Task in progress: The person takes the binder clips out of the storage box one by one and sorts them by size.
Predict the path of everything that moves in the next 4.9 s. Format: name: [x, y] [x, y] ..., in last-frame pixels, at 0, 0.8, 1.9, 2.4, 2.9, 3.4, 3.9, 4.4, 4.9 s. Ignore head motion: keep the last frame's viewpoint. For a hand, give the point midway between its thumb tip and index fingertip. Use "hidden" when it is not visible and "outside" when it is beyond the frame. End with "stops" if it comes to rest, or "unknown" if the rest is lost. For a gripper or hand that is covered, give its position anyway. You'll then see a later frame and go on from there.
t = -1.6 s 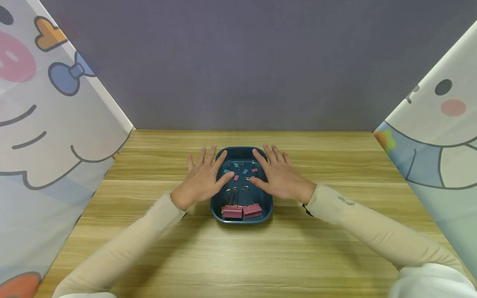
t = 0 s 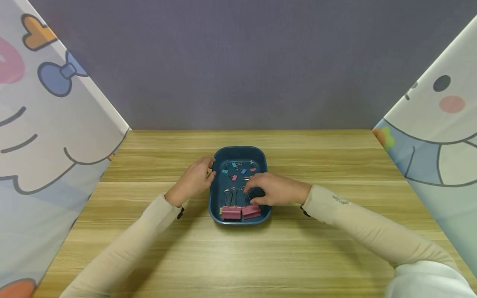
large pink binder clip: [251, 211] [251, 211] [249, 210] [251, 194] [253, 181] [261, 172] [267, 167] [275, 165] [278, 166]
right hand: [248, 202] [251, 212] [255, 214] [255, 198] [258, 185] [268, 176] [275, 171] [282, 170] [284, 170]

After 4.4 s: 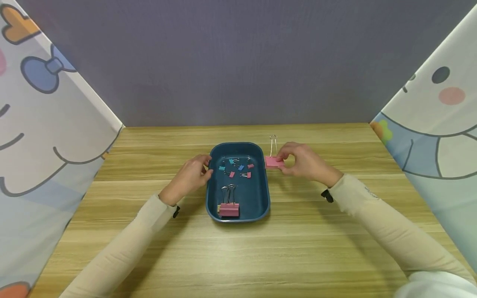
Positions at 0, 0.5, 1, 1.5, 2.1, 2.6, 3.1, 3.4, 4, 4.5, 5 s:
right hand: [281, 166] [283, 167] [280, 169] [279, 169] [277, 169] [275, 168] [272, 160] [264, 164] [246, 181] [238, 194] [233, 204]

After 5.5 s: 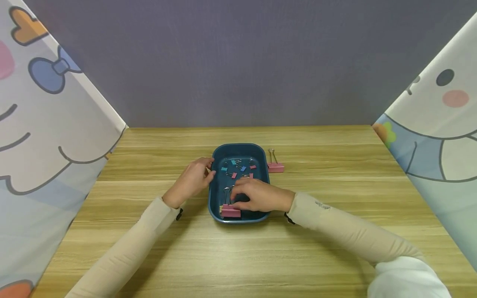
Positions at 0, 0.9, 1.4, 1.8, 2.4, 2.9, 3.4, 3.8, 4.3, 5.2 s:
large pink binder clip: [232, 211] [232, 210] [232, 211] [233, 207] [239, 200] [252, 188] [263, 178] [271, 172] [283, 167] [294, 164]
right hand: [231, 209] [233, 215] [233, 215] [235, 212] [242, 204] [255, 192] [269, 182] [277, 175] [289, 170] [301, 168]

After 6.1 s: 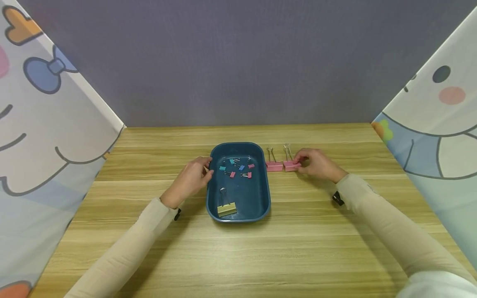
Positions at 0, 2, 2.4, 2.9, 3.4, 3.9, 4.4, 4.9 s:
right hand: [298, 168] [278, 171] [268, 182] [260, 189] [244, 199] [235, 205] [231, 209] [231, 213]

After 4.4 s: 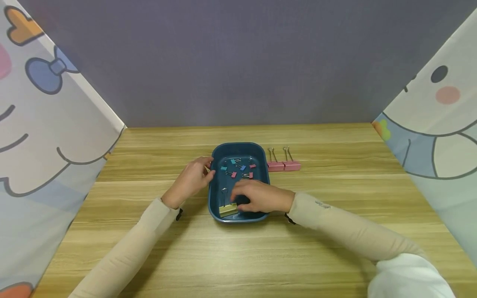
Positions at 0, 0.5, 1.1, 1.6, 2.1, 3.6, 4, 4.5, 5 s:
large yellow binder clip: [229, 209] [229, 209] [229, 210] [228, 210] [232, 202] [264, 178] [277, 174] [291, 168] [298, 165]
right hand: [233, 210] [233, 213] [232, 215] [231, 214] [236, 206] [272, 183] [285, 179] [299, 174] [307, 170]

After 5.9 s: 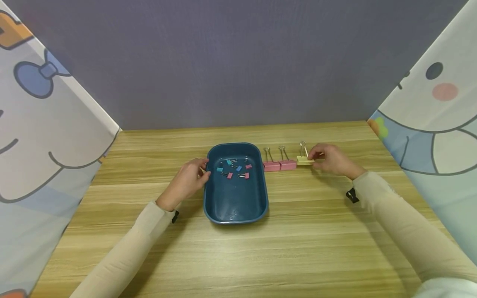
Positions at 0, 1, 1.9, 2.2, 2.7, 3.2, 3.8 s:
right hand: [315, 163] [313, 165] [307, 159] [298, 158] [285, 162] [269, 170] [258, 175]

